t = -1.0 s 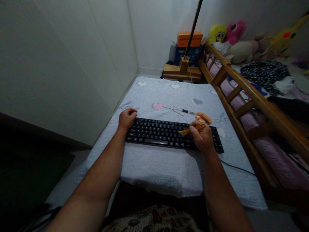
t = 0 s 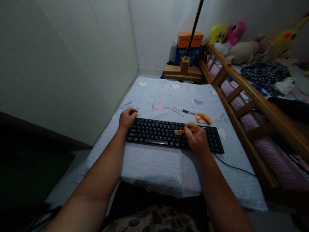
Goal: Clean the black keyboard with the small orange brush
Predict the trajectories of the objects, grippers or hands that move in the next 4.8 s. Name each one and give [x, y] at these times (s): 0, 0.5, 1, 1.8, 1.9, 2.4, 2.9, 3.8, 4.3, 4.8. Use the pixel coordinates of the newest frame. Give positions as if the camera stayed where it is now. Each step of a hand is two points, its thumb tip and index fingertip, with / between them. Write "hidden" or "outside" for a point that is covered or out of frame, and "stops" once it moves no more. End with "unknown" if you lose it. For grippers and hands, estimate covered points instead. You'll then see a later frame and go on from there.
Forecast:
small orange brush: [187, 131] [188, 132] [190, 132] [185, 131] [185, 133] [186, 131] [180, 132] [181, 130] [175, 132] [176, 132]
right hand: [185, 127]/[185, 132] [186, 128]/[187, 134] [188, 127]/[188, 133] [182, 129]/[182, 133] [182, 129]/[182, 134] [185, 127]/[183, 132] [177, 130]/[177, 134] [180, 128]/[178, 132] [172, 130]/[172, 134] [173, 131]/[173, 135]

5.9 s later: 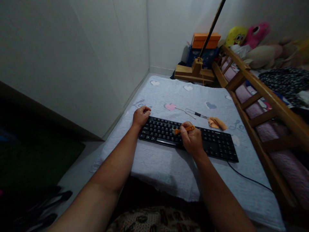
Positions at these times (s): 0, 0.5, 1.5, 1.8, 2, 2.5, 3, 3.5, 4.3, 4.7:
small orange brush: [184, 130] [185, 131] [181, 129] [180, 132] [180, 133] [176, 129] [175, 132] [176, 132] [178, 132] [185, 131]
right hand: [181, 127]/[181, 131] [182, 128]/[182, 134] [179, 127]/[177, 130] [178, 129]/[177, 133] [177, 130]/[177, 134] [174, 128]/[172, 131] [173, 130]/[172, 133] [173, 130]/[173, 134] [177, 132]/[175, 133] [182, 130]/[181, 133]

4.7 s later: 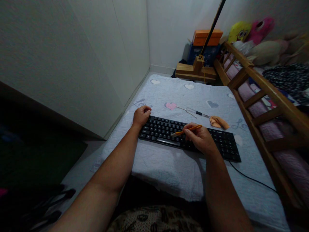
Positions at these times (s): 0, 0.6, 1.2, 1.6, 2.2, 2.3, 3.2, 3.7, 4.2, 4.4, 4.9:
small orange brush: [186, 131] [174, 132] [186, 132] [194, 133] [205, 136] [209, 137] [184, 137] [175, 137] [190, 140] [195, 141] [209, 144]
right hand: [182, 130]/[182, 132] [172, 133]/[171, 134] [184, 131]/[182, 134] [191, 132]/[189, 135] [202, 135]/[201, 138] [205, 136]/[204, 139] [181, 136]/[180, 138] [172, 137]/[172, 139] [187, 139]/[186, 141] [192, 140]/[192, 142] [205, 142]/[204, 144]

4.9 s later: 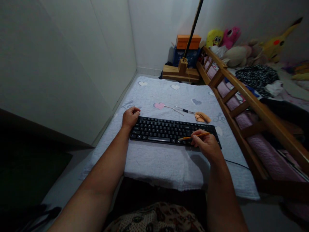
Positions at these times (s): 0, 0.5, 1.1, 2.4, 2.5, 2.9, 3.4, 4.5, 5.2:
small orange brush: [194, 137] [206, 138] [194, 135] [194, 136] [193, 137] [201, 137] [199, 141] [205, 144] [185, 147]
right hand: [191, 135]/[191, 137] [204, 137]/[203, 139] [192, 136]/[189, 135] [192, 136]/[189, 137] [192, 137]/[189, 137] [199, 137]/[195, 137] [198, 141]/[194, 142] [202, 143]/[200, 144] [183, 147]/[180, 149]

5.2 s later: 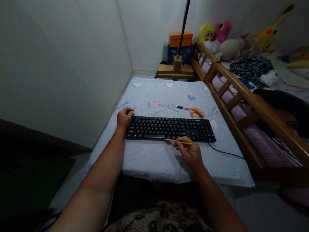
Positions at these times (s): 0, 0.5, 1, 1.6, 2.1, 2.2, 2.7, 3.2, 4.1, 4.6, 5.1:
small orange brush: [179, 142] [190, 142] [206, 140] [204, 139] [203, 136] [204, 135] [206, 138] [199, 137] [203, 136] [201, 133] [207, 130]
right hand: [176, 142]/[174, 144] [187, 141]/[185, 144] [203, 137]/[201, 141] [202, 135]/[200, 141] [201, 132]/[199, 137] [203, 132]/[200, 137] [204, 133]/[203, 140] [197, 134]/[194, 139] [202, 132]/[200, 139] [198, 130]/[197, 135] [205, 126]/[203, 131]

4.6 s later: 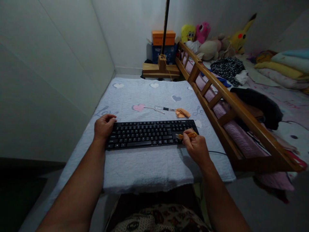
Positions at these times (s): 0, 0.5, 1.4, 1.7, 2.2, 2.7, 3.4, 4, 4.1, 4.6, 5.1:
small orange brush: [186, 135] [192, 132] [189, 130] [188, 130] [192, 133] [197, 137] [193, 136] [191, 134] [193, 132] [194, 133] [188, 134]
right hand: [184, 133]/[183, 138] [190, 128]/[188, 133] [186, 129]/[186, 132] [186, 128]/[186, 132] [190, 130]/[189, 135] [195, 133]/[194, 140] [190, 132]/[188, 136] [189, 129]/[188, 135] [191, 129]/[189, 134] [192, 129]/[190, 134] [186, 131]/[184, 135]

